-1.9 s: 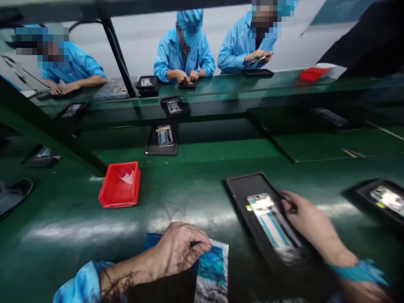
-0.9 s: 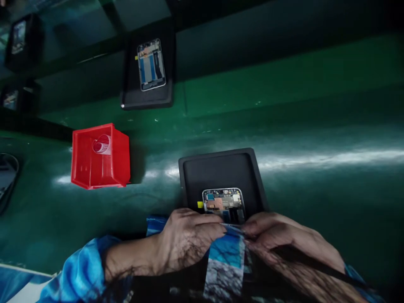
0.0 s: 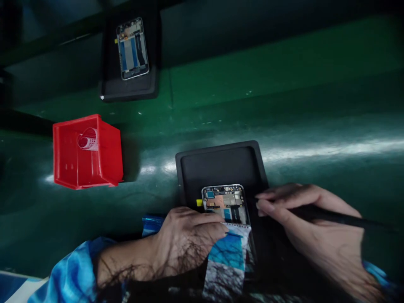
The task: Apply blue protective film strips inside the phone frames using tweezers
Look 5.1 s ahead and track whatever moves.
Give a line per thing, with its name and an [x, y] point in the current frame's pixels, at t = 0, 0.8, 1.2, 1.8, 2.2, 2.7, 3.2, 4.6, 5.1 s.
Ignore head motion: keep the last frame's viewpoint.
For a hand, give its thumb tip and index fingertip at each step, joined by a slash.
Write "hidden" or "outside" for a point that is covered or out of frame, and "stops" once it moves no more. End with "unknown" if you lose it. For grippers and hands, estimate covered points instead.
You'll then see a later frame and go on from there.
black tweezers: [319, 215] [307, 212] [296, 233] [304, 220] [321, 281] [320, 281] [320, 284] [313, 276] [313, 269]
right hand: [263, 209]/[280, 215] [252, 199]/[265, 204] [253, 212]/[255, 216] [253, 204]/[261, 209] [288, 270]/[282, 280] [301, 270]/[279, 277] [292, 269]/[269, 268] [279, 260]/[275, 272] [273, 248]/[279, 271]

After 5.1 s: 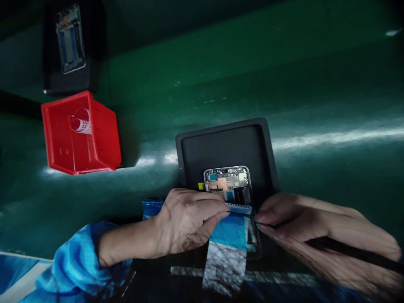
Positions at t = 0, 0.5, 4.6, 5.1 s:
black tweezers: [325, 244] [336, 200] hidden [354, 264]
right hand: [280, 225]/[285, 248] [271, 194]/[294, 202] [256, 213]/[257, 177] [290, 236]/[293, 235]

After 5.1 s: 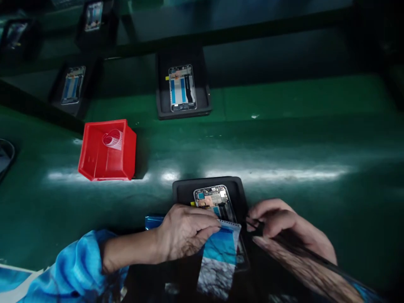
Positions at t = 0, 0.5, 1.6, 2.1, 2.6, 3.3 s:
black tweezers: [303, 255] [280, 243] [281, 207] [281, 211] [289, 222] [278, 250]
right hand: [267, 238]/[269, 238] [246, 237]/[250, 238] [243, 202]/[255, 206] [242, 202]/[252, 208] [249, 213]/[261, 219] [256, 247]/[256, 254]

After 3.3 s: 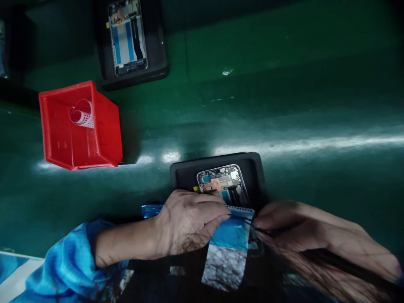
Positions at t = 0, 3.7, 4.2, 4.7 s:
black tweezers: [322, 256] [324, 189] [320, 205] [324, 211]
right hand: [283, 248]/[283, 257] [268, 191]/[289, 192] [264, 213]/[285, 214] [265, 216]/[290, 220]

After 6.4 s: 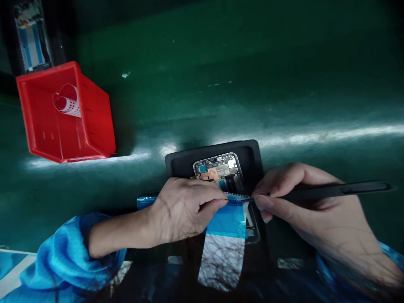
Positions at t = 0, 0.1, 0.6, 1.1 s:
black tweezers: [318, 192] [317, 191] [311, 189] [314, 187]
right hand: [260, 202]/[282, 203] [259, 200]/[281, 201] [257, 203]/[275, 198] [260, 196]/[278, 195]

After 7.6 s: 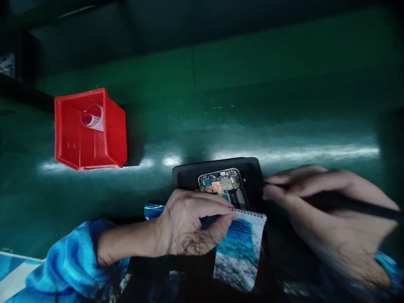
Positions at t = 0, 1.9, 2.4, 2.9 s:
black tweezers: [335, 201] [349, 231] [354, 261] hidden
left hand: [230, 223]/[239, 220] [229, 221]/[241, 213] [230, 225]/[237, 220] [232, 234]/[238, 224]
right hand: [267, 195]/[291, 201] [292, 217]/[325, 233] [315, 262]/[312, 266] unknown

